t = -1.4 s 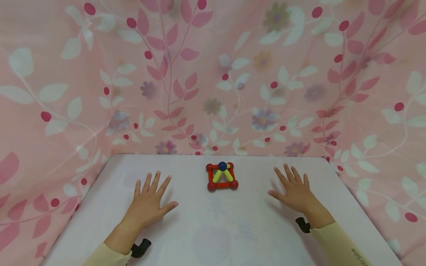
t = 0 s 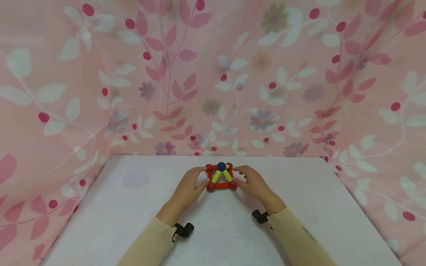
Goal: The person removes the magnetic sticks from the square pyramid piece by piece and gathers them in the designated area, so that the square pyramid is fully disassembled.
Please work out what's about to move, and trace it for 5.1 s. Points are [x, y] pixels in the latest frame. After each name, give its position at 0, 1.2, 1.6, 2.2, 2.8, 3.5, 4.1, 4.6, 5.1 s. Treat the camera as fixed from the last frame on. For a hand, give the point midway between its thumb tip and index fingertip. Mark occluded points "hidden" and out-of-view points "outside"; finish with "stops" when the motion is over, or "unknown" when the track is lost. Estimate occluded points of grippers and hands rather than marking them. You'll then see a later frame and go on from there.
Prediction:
blue magnetic ball: [221, 166] [222, 165] [221, 169] [220, 170] [221, 171] [221, 178] stops
yellow magnetic stick: [227, 166] hidden hidden [227, 171] [229, 172] [229, 182] stops
yellow magnetic stick: [228, 176] [227, 173] [227, 177] [229, 179] [232, 182] [229, 194] [222, 197] [218, 195] [216, 193]
red square magnetic frame: [221, 179] [222, 179] [222, 183] [223, 184] [225, 185] [223, 193] [223, 195] [221, 192] [221, 191]
left hand: [206, 175] [221, 165] [222, 169] [221, 170] [221, 171] [222, 177] stops
right hand: [232, 176] [224, 175] [224, 180] [226, 183] [228, 185] [231, 182] [226, 186] stops

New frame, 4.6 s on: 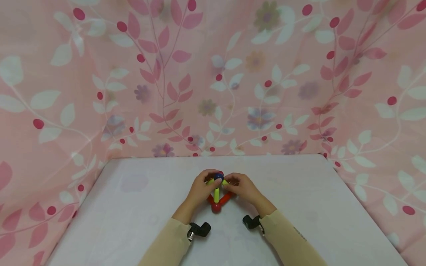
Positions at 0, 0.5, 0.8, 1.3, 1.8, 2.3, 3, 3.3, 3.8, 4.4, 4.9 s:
yellow magnetic stick: [225, 183] [225, 183] [225, 184] [227, 185] [226, 187] [228, 189] [225, 192] [221, 193] [219, 196] [217, 198] [217, 199]
red magnetic stick: hidden hidden hidden hidden [225, 176] [225, 177] [225, 176] [226, 177] [226, 180] [226, 181] [229, 185]
right hand: [222, 185] [222, 185] [223, 187] [224, 188] [224, 188] [224, 176] [221, 178] [223, 179] [223, 181] [223, 185] [226, 188]

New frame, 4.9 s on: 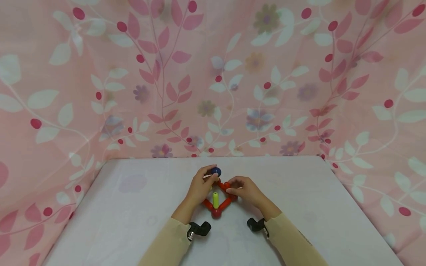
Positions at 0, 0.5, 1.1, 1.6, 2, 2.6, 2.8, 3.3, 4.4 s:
blue magnetic ball: [216, 171] [219, 172] [220, 172] [219, 172] [219, 173] [202, 165] [195, 166] [190, 165] [192, 167]
red magnetic stick: [228, 185] [229, 192] [230, 195] stops
left hand: [216, 170] [219, 171] [220, 171] [220, 172] [219, 172] [203, 165] [196, 165] [190, 165] [196, 166]
right hand: [225, 189] [227, 195] [226, 179] [219, 179] [220, 181] stops

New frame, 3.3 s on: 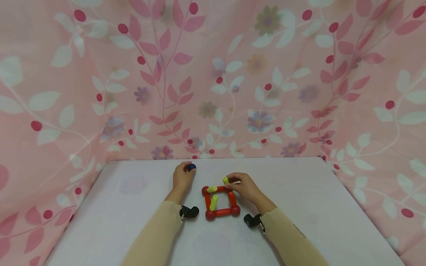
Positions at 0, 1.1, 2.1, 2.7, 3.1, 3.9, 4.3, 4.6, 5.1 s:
yellow magnetic stick: [226, 180] [226, 181] [226, 180] [222, 171] [207, 177] [175, 188] stops
left hand: [191, 167] [197, 168] [227, 179] [220, 170] [205, 174] [170, 186] [166, 189] [165, 192] [166, 193]

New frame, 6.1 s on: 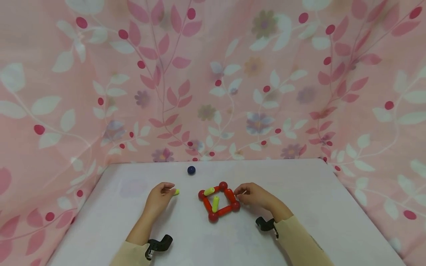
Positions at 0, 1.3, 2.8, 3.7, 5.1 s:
red magnetic stick: [230, 196] [224, 192] [217, 180] [176, 194] [172, 196]
left hand: [173, 189] [225, 192] [215, 178] [172, 195] [170, 193]

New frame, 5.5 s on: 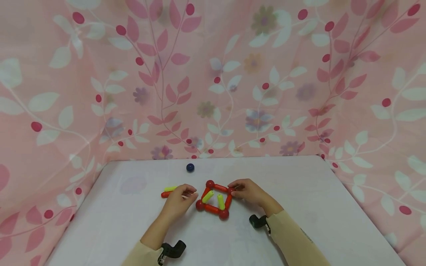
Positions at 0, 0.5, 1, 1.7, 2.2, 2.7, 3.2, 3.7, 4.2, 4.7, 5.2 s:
yellow magnetic stick: [221, 202] [225, 203] [225, 202] [225, 201] [226, 200] [210, 186] [190, 194] [174, 201] [168, 200] stops
yellow magnetic stick: [208, 197] [211, 198] [213, 199] [212, 201] [212, 201] [212, 201] [212, 201] [212, 201] [212, 203] [215, 208] [219, 209]
left hand: [194, 194] [219, 195] [224, 201] [226, 201] [225, 199] [208, 184] [189, 194] [170, 203] [164, 204] [175, 199] [206, 200]
right hand: [227, 192] [225, 190] [226, 189] [229, 211] [229, 210] [229, 210] [229, 210] [229, 210] [230, 209] [231, 206] [231, 202]

